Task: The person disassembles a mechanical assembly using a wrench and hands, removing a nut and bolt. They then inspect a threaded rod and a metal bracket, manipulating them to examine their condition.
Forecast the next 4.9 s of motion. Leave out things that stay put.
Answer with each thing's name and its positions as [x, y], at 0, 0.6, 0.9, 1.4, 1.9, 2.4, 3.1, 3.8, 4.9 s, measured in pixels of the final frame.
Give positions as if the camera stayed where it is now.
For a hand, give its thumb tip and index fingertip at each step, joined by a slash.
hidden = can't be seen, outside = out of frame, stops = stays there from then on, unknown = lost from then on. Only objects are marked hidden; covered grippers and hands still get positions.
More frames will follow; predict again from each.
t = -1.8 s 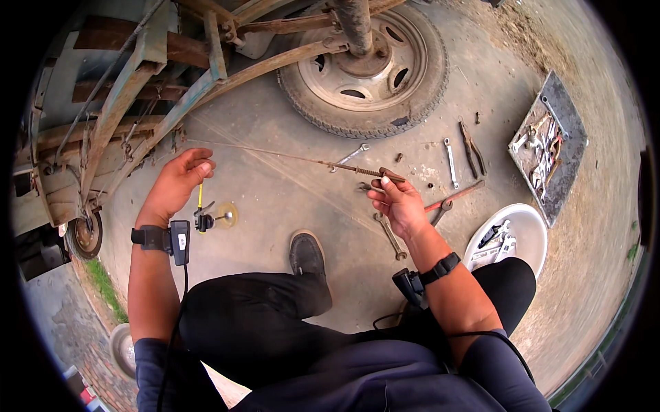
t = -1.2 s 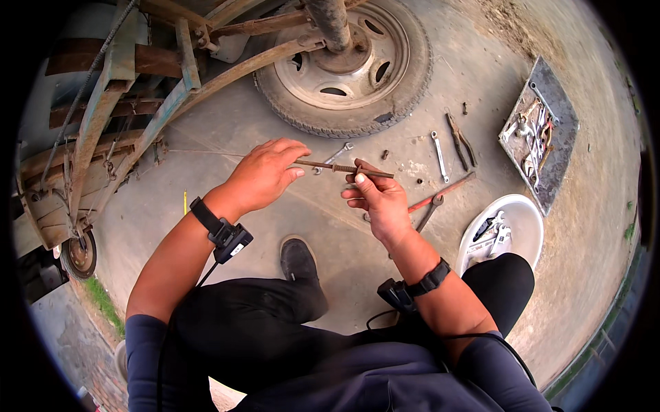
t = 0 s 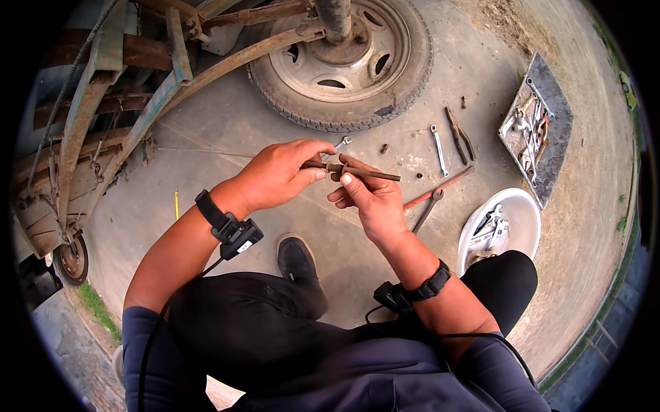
long threaded rod with spring: [322, 166] [363, 177] [365, 179] [359, 173] [354, 172] [355, 174] [357, 172] [356, 171] [368, 171]
left hand: [320, 176]/[332, 154] [332, 183]/[348, 163] [340, 188]/[345, 168] [340, 182]/[343, 168] [336, 179]/[340, 166] unknown
right hand: [344, 175]/[339, 158] [345, 180]/[333, 172] [348, 181]/[337, 170] [370, 182]/[364, 171] [368, 184]/[366, 170] [355, 183]/[355, 170] [374, 185]/[379, 172] [393, 186]/[393, 176] [393, 183]/[391, 174]

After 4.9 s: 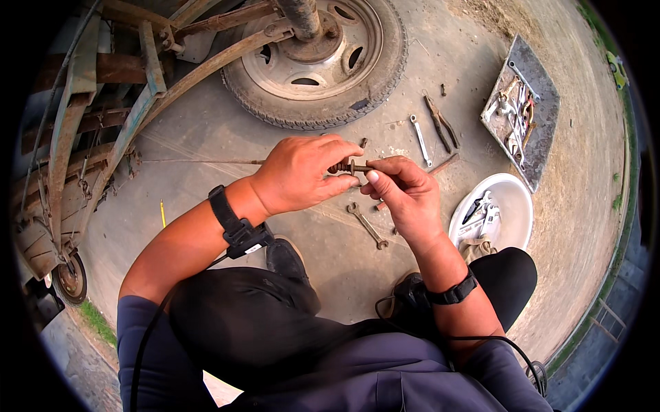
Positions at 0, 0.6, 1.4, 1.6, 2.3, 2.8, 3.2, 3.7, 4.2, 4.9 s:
long threaded rod with spring: [342, 167] [323, 168] [317, 171] [319, 171] [316, 180] [306, 195] [286, 193] [269, 196] stops
left hand: [350, 180]/[357, 154] [316, 179]/[315, 165] [309, 183]/[308, 167] [309, 182]/[307, 166] [307, 195]/[311, 174] [293, 214]/[295, 190] [269, 239]/[265, 218] [259, 251]/[253, 233] [257, 253]/[253, 235] [264, 250]/[258, 231]
right hand: [369, 177]/[367, 168] [353, 185]/[357, 166] [343, 186]/[350, 166] [345, 188]/[354, 167] [347, 203]/[350, 183] [349, 206]/[343, 198] [349, 209]/[346, 204] [348, 219]/[344, 211] [351, 221]/[347, 215] [455, 95]/[441, 78]

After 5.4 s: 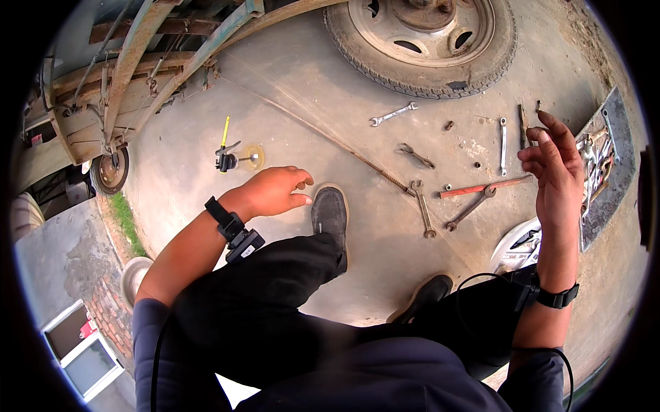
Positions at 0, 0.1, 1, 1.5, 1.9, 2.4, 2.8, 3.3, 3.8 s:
forked metal bracket: [417, 156] [417, 156] [417, 156] [417, 156] [417, 156] [416, 155] [426, 138] [436, 190] [464, 198]
left hand: [306, 200]/[307, 184] [305, 201]/[305, 186] [304, 201]/[305, 186] [308, 200]/[308, 186] [306, 199]/[308, 184] [304, 199]/[305, 183] [311, 167]/[311, 143] [419, 196]/[431, 147] [443, 230]/[442, 183]
right hand: [544, 134]/[538, 115] [541, 134]/[535, 115] [539, 133]/[533, 114] [539, 130]/[533, 113] [507, 132]/[505, 119] [425, 173]/[434, 162] [444, 157]/[448, 149] [463, 243]/[448, 210] [516, 236]/[492, 176]

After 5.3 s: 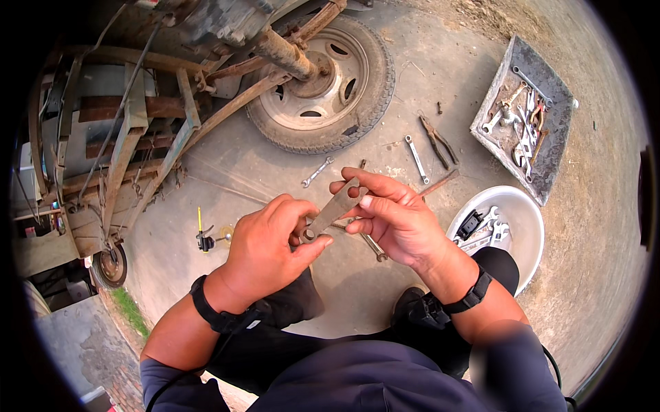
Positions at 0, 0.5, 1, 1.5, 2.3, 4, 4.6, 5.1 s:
left hand: [324, 242]/[313, 212] [323, 243]/[307, 215] [325, 249]/[309, 215] [332, 251]/[319, 222] [333, 253]/[329, 226] [320, 247]/[332, 234] [317, 241]/[333, 235] [303, 233]/[333, 243]
right hand: [366, 198]/[344, 170] [357, 197]/[333, 172] [355, 197]/[334, 174] [354, 195]/[333, 177] [353, 197]/[339, 183] [347, 198]/[336, 189] [348, 199]/[334, 189] [347, 201]/[339, 193]

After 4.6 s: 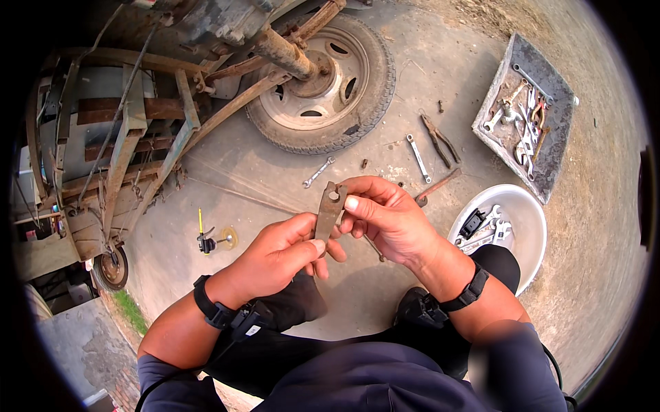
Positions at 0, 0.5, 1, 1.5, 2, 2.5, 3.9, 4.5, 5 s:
forked metal bracket: [328, 214] [327, 220] [325, 222] [337, 212] [329, 221] [326, 220] [332, 227] stops
left hand: [320, 243]/[336, 236] [306, 235]/[336, 245] [304, 235]/[334, 246] [311, 213]/[338, 228] [313, 217]/[315, 196] [311, 217]/[314, 202] [313, 218]/[317, 203] [316, 221]/[320, 206] [319, 224]/[319, 208]
right hand: [350, 200]/[336, 190] [350, 202]/[341, 194] [345, 203]/[334, 194] [346, 196]/[341, 191] [325, 221]/[323, 199] [322, 227]/[321, 210] [333, 209]/[329, 213] stops

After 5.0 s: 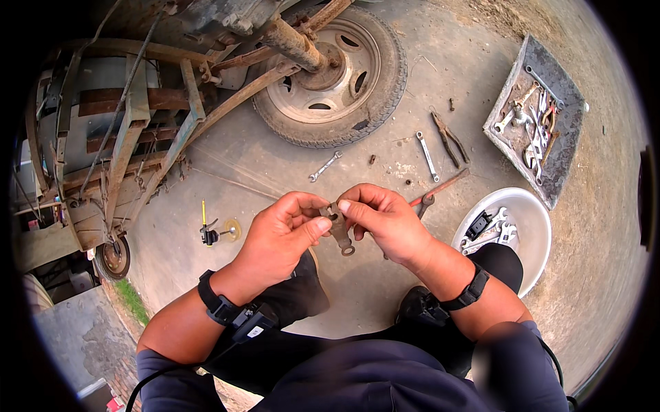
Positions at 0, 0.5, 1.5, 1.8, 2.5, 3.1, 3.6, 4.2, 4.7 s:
forked metal bracket: [339, 228] [335, 227] [332, 223] [331, 221] [334, 209] [333, 212] [340, 216] [337, 215] [336, 212]
right hand: [343, 204]/[337, 211] [337, 213]/[326, 206] [338, 203]/[324, 200] [338, 203]/[326, 196] [343, 195]/[331, 180] [342, 199]/[328, 184] [348, 200]/[331, 196] [348, 200]/[334, 191] [347, 199]/[334, 187]

